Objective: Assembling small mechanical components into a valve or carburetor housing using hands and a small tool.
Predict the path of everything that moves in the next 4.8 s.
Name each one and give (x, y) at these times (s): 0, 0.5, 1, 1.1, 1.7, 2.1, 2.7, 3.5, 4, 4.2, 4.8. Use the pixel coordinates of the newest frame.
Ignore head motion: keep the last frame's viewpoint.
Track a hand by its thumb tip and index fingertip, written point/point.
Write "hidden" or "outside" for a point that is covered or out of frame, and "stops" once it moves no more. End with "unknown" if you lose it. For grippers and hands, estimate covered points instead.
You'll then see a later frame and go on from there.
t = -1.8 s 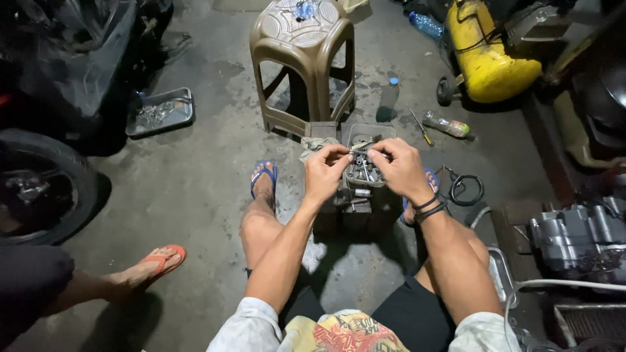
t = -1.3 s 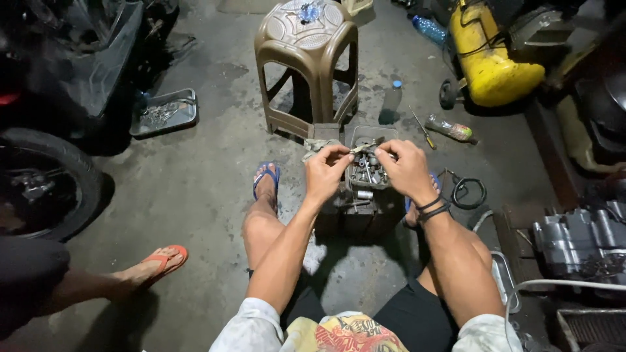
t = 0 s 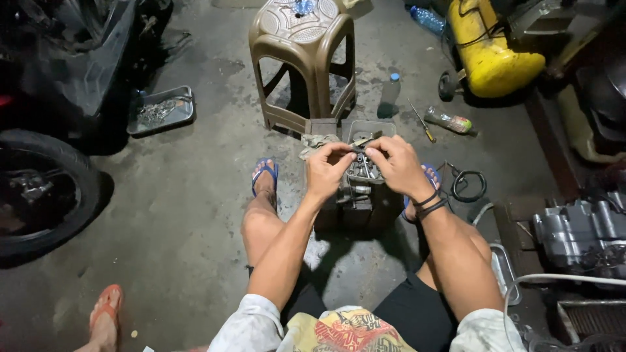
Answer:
thin dark metal pick tool: (365, 149) (359, 148) (365, 141) (362, 142) (370, 140) (362, 150) (369, 132) (347, 146) (347, 146) (348, 145) (351, 140)
left hand: (354, 154)/(350, 146) (349, 152)/(344, 145) (338, 148)/(333, 140) (341, 148)/(336, 141) (342, 150)/(337, 142) (352, 157)/(347, 148) (335, 145)/(331, 139) stops
right hand: (367, 150)/(366, 149) (362, 148)/(361, 148) (369, 141)/(369, 143) (368, 141)/(365, 142) (377, 142)/(376, 141) (365, 151)/(364, 152) (375, 131)/(375, 132) (351, 145)/(352, 147) (349, 144)/(351, 147) (351, 144)/(356, 146) (357, 141)/(360, 141)

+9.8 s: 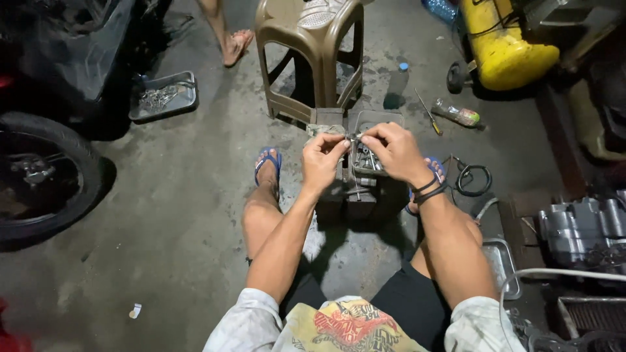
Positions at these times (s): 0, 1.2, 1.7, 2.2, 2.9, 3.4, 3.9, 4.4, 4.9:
thin dark metal pick tool: (358, 138) (362, 138) (406, 131) (445, 131) (409, 98) (371, 113) (373, 130) (364, 131) (360, 131)
left hand: (347, 141)/(342, 135) (351, 143)/(346, 137) (359, 142)/(354, 137) (370, 131)/(367, 120) (341, 146)/(340, 135) (340, 135)/(341, 125) (348, 135)/(344, 127) (350, 137)/(347, 129) (342, 134)/(338, 128)
right hand: (363, 137)/(362, 137) (366, 140)/(368, 138) (411, 133)/(412, 133) (448, 135)/(448, 134) (415, 99)/(414, 99) (379, 111)/(379, 112) (379, 130)/(378, 130) (370, 131)/(368, 132) (368, 130)/(368, 133)

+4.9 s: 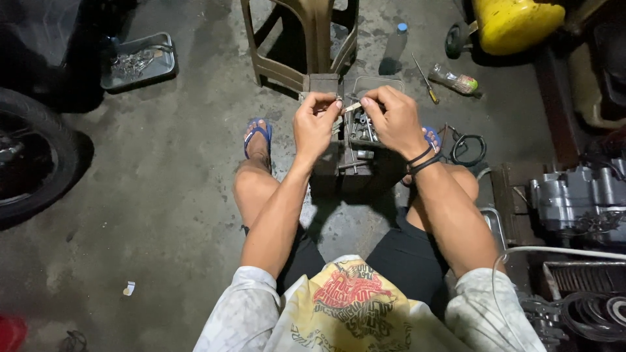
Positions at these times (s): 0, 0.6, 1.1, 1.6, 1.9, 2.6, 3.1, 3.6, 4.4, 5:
thin dark metal pick tool: (356, 99) (350, 98) (354, 95) (354, 98) (358, 96) (361, 99) (361, 103) (372, 98) (361, 102) (363, 103)
left hand: (336, 103)/(332, 96) (334, 98)/(330, 92) (336, 99)/(331, 93) (346, 105)/(340, 97) (343, 104)/(338, 97) (343, 103)/(339, 97) (347, 107)/(344, 99) (344, 102)/(340, 95) (348, 104)/(343, 97) (349, 106)/(345, 100)
right hand: (365, 98)/(365, 101) (357, 99)/(359, 99) (362, 94)/(359, 96) (357, 97)/(357, 98) (362, 95)/(361, 96) (368, 98)/(366, 101) (365, 104)/(367, 107) (379, 99)/(377, 101) (367, 101)/(366, 105) (370, 103)/(368, 104)

